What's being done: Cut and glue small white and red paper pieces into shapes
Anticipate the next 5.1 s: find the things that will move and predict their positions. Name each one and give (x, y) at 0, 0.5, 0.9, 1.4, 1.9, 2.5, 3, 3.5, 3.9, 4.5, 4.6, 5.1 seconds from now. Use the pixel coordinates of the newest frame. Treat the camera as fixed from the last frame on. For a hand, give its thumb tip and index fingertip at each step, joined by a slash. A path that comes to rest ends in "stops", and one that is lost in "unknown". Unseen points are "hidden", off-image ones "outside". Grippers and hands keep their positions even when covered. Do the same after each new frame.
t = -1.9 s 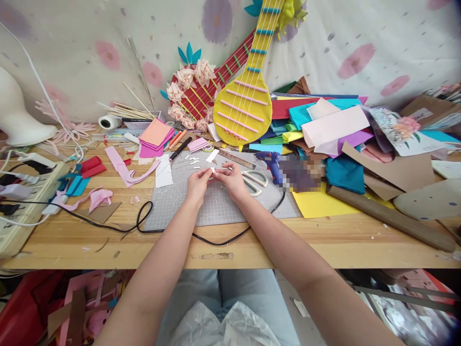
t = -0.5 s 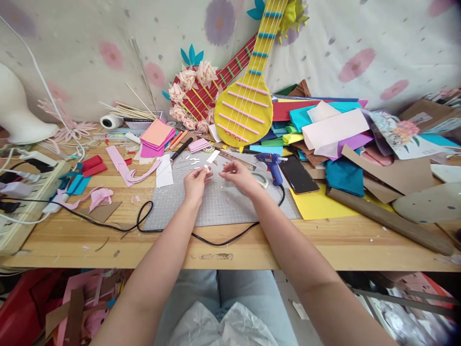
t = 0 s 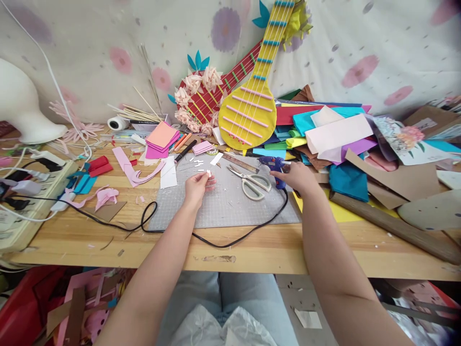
blue hot glue gun: (274, 166) (254, 171) (244, 177) (243, 179) (244, 177) (245, 175) (245, 176) (245, 176) stops
small white paper piece: (209, 174) (215, 179) stops
left hand: (212, 172)/(212, 174) (218, 178)/(218, 180) stops
right hand: (271, 173)/(283, 173) (248, 177)/(249, 179) (238, 185)/(238, 181) (236, 186)/(236, 181) (237, 184)/(235, 179) (238, 183)/(238, 179) (237, 183)/(237, 178) (238, 183)/(238, 179) (236, 186)/(235, 182) stops

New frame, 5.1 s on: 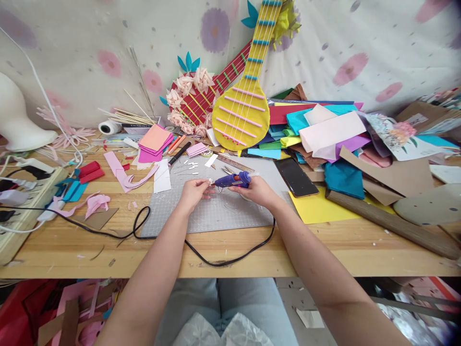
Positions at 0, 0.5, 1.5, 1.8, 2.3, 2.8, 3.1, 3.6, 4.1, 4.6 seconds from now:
blue hot glue gun: (237, 181) (265, 159) (266, 167) stops
left hand: (214, 180)/(213, 182) (210, 178)/(211, 180) (205, 173)/(204, 174) (206, 173)/(203, 174) (206, 172)/(206, 173) (206, 173)/(204, 174) (205, 173)/(203, 175) (198, 168)/(200, 171) (205, 175)/(193, 173) (201, 171)/(194, 169)
right hand: (230, 188)/(230, 184) (257, 163)/(258, 170) (209, 178)/(215, 164) (205, 179)/(210, 167) (208, 178)/(210, 170) (202, 182)/(210, 171) (204, 180)/(209, 173) (203, 181)/(205, 184) (201, 182)/(205, 185) (204, 179)/(205, 184)

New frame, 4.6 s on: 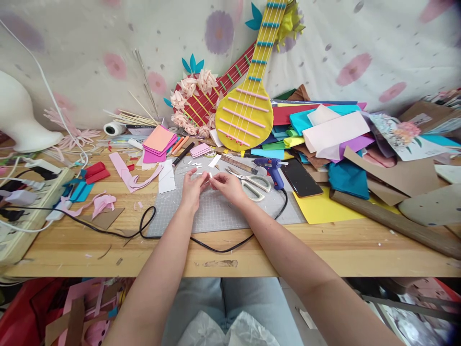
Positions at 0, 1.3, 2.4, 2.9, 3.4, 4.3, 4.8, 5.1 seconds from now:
blue hot glue gun: (272, 167) (271, 167) (241, 177) stops
left hand: (206, 171)/(198, 169) (207, 176)/(194, 176) (211, 178)/(196, 176) stops
right hand: (209, 179)/(210, 185) (265, 173)/(276, 175) (233, 185)/(234, 183) (233, 186)/(233, 184) (233, 185)/(233, 182) stops

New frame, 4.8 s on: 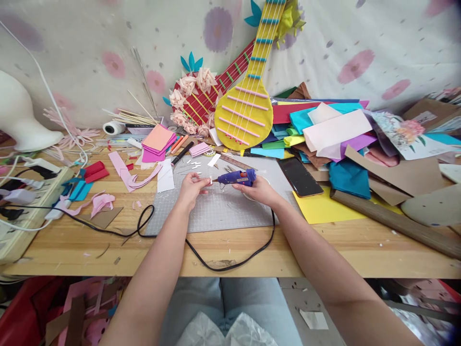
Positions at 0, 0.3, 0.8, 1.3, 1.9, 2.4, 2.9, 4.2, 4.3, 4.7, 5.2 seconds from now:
blue hot glue gun: (241, 178) (242, 177) (242, 176) (277, 161) (273, 166) stops
right hand: (233, 186)/(232, 181) (234, 185)/(233, 179) (234, 183)/(234, 178) (267, 163)/(272, 170) (267, 153)/(271, 151) (208, 179)/(208, 180) (213, 182)/(210, 184) (211, 184)/(219, 179) stops

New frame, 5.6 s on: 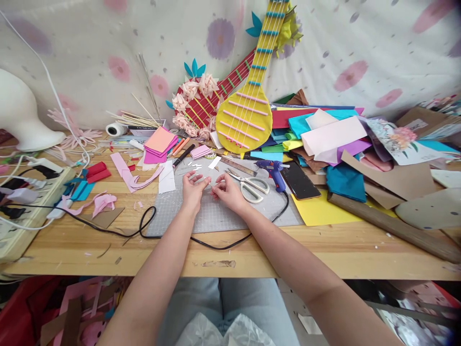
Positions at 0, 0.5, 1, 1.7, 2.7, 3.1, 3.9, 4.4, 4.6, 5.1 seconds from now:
white-handled scissors: (249, 185) (249, 185) (249, 185) (244, 181) (230, 187) stops
small white paper piece: (210, 185) (206, 178) (206, 178) (203, 171) (212, 180) (215, 184) (217, 183) stops
left hand: (210, 177)/(195, 172) (194, 170)/(191, 174) (197, 172)/(190, 172) (207, 177)/(206, 181) unknown
right hand: (212, 188)/(217, 184) (213, 188)/(218, 185) (215, 185)/(220, 182) (230, 172)/(234, 181) (224, 197)/(233, 181) (220, 199)/(230, 181) (221, 199)/(230, 183) (223, 196)/(230, 187) (229, 192)/(231, 187) (231, 192)/(232, 187)

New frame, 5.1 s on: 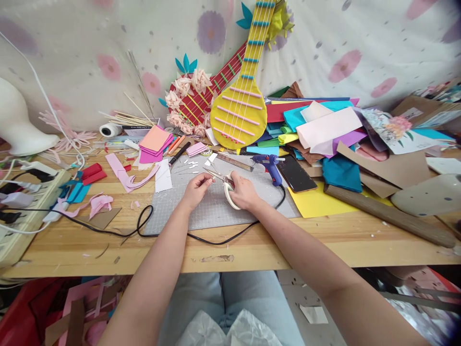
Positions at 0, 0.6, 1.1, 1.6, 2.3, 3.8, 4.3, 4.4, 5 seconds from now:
white-handled scissors: (226, 182) (226, 181) (225, 181) (225, 182) (225, 181) (237, 174) (231, 178) (230, 181) (243, 171)
right hand: (228, 187)/(228, 183) (219, 190)/(226, 180) (218, 192)/(226, 180) (218, 192)/(225, 183) (219, 192)/(226, 182) (232, 180)/(240, 173) (226, 185)/(235, 182) (223, 189)/(231, 181) (231, 173)/(239, 175)

